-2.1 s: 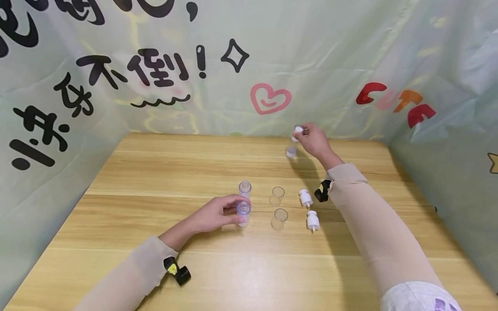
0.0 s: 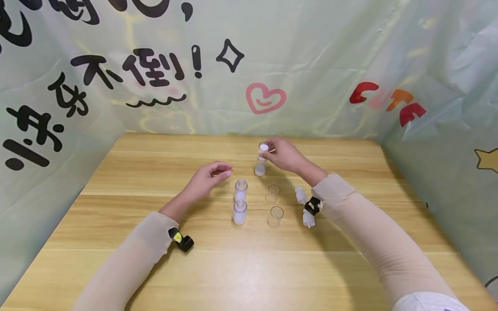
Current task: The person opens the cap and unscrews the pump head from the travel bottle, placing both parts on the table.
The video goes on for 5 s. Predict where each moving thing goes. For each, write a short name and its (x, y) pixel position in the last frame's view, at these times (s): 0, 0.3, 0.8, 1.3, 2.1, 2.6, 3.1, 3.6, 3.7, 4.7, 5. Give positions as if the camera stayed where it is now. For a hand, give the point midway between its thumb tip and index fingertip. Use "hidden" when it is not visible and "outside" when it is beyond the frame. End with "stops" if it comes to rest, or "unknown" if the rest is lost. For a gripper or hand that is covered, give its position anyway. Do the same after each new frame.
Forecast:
clear travel bottle: (261, 168) (254, 170) (246, 172) (239, 175) (230, 185) (227, 194) (225, 203) (223, 211) (223, 213) (233, 239) (233, 242)
clear plastic cap: (264, 150) (256, 153) (246, 155) (239, 157) (229, 166) (225, 177) (222, 185) (220, 194) (220, 196) (232, 221) (234, 226)
white pump head: (263, 151) (256, 153) (246, 156) (238, 159) (229, 168) (225, 179) (222, 187) (220, 194) (220, 197) (231, 222) (233, 227)
left hand: (235, 171) (238, 169) (245, 165) (246, 169) (235, 180) (233, 189) (230, 199) (228, 209) (228, 211) (241, 236) (243, 241)
right hand: (265, 152) (258, 153) (248, 156) (241, 157) (230, 168) (226, 179) (224, 187) (221, 197) (220, 199) (231, 222) (234, 229)

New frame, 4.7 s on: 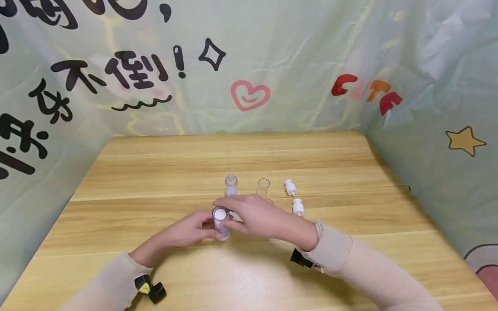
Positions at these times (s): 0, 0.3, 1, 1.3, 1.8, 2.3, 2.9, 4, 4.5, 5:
clear plastic cap: (220, 215) (223, 220) (227, 221) (227, 223) (227, 224) (231, 217) (252, 206) (274, 222) (271, 231) (271, 232)
white pump head: (220, 217) (223, 221) (227, 222) stops
left hand: (231, 230) (234, 235) (238, 235) (237, 238) (237, 242) (236, 243) (239, 240) stops
right hand: (220, 216) (223, 223) (222, 228) (223, 230) (223, 232) (227, 225) (248, 213) (273, 227) (272, 236) (271, 233)

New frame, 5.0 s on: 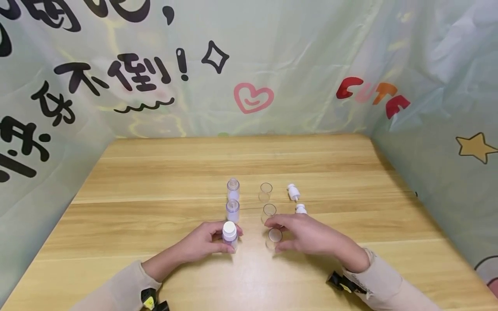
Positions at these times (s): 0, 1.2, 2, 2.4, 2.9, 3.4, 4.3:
right hand: (274, 239) (228, 236) (227, 237) (228, 236) (230, 232) (227, 238) (233, 233)

